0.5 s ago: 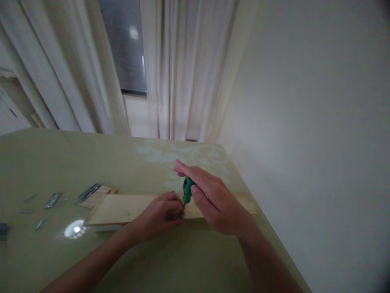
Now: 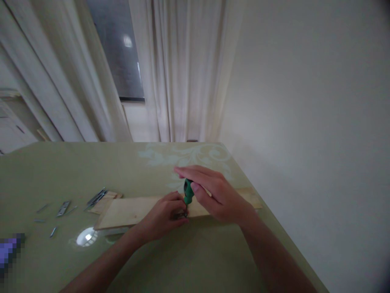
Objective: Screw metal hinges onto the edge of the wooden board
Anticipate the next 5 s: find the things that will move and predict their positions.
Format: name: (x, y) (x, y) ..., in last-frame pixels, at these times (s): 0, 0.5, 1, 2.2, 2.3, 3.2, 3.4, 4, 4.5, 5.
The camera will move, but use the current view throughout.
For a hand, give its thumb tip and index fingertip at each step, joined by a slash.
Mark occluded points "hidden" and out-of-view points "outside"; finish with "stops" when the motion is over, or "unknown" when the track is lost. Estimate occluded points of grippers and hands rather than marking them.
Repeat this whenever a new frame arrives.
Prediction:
right hand: (190, 186)/(172, 172) (181, 194)/(166, 176) (183, 192)/(170, 176) (179, 189)/(174, 177) (187, 189)/(170, 173) (179, 196)/(169, 180) (191, 194)/(170, 179) (179, 196)/(175, 185) (180, 191)/(183, 189) (180, 193)/(186, 184)

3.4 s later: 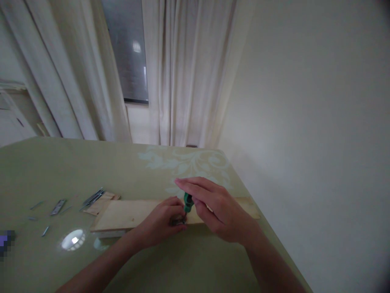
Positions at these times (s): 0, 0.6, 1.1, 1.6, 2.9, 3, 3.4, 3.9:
green-handled screwdriver: (188, 203) (191, 201) (196, 200) (195, 202) (188, 202) (194, 201) (187, 202) (190, 200)
right hand: (194, 201)/(174, 184) (181, 201)/(177, 191) (182, 196)/(185, 195) (182, 199)/(188, 191) (189, 196)/(175, 178) (184, 199)/(177, 185) (187, 196)/(175, 182) (187, 205)/(177, 184)

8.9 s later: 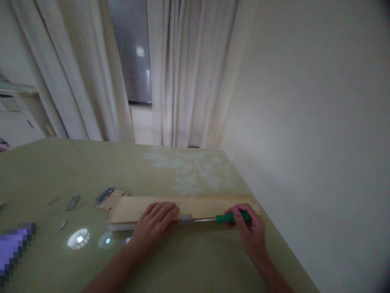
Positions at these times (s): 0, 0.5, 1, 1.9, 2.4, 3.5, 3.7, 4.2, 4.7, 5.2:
green-handled screwdriver: (224, 218) (226, 215) (221, 217) (224, 218) (224, 218) (226, 226) (220, 227) (223, 220) stops
left hand: (175, 218)/(178, 211) (177, 220)/(180, 210) (169, 220)/(179, 211) (171, 221)/(176, 214) (173, 224)/(181, 222) (173, 221)/(180, 213) (172, 221)/(179, 212) (169, 222)/(176, 222) (171, 223)/(180, 211) (165, 225)/(178, 215)
right hand: (233, 207)/(232, 213) (241, 202)/(237, 210) (231, 205)/(229, 212) (232, 204)/(231, 212) (236, 202)/(233, 212) (237, 218)/(232, 222) (235, 210)/(229, 220) (235, 206)/(231, 217) (236, 206)/(233, 216) (233, 208)/(230, 216)

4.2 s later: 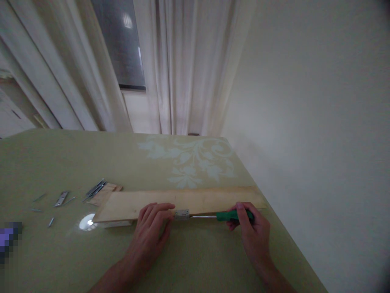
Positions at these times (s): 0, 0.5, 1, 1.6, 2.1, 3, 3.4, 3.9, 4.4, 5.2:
green-handled screwdriver: (224, 216) (224, 216) (222, 215) (220, 224) (220, 225) (221, 215) (224, 215) (222, 220) (222, 215) (234, 226)
left hand: (166, 217)/(173, 216) (167, 217)/(177, 205) (162, 220)/(175, 209) (165, 218)/(176, 205) (164, 219)/(176, 206) (163, 219)/(173, 212) (163, 218)/(176, 205) (163, 219)/(175, 208) (163, 219)/(173, 214) (162, 220)/(175, 206)

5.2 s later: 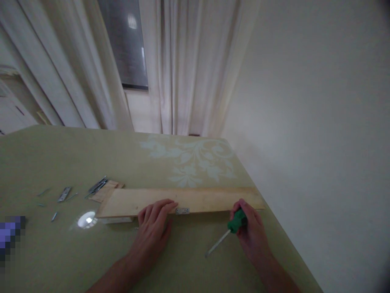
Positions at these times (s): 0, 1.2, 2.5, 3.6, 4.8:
green-handled screwdriver: (233, 225) (185, 187) (185, 189) (177, 188) (177, 190)
left hand: (162, 219)/(176, 205) (171, 213)/(175, 200) (172, 213)/(173, 204) (184, 209)/(183, 211) (184, 209)/(184, 211)
right hand: (240, 199)/(234, 212) (181, 168)/(185, 174) (175, 180)/(182, 179) (173, 184)/(172, 179) (175, 185)/(173, 184)

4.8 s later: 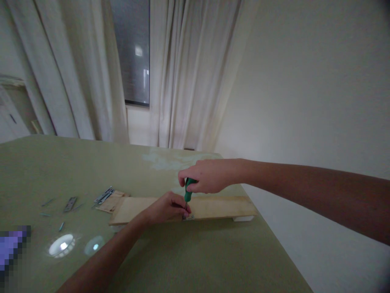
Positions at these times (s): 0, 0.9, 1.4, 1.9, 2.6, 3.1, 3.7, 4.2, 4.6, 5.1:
right hand: (187, 189)/(184, 189) (185, 193)/(190, 186) (184, 186)/(197, 185) (193, 186)/(193, 185) (189, 184)/(197, 186) (200, 197)/(179, 181) (190, 186)/(195, 187) (193, 192)/(178, 184) (196, 197)/(178, 181) (182, 187)/(190, 175)

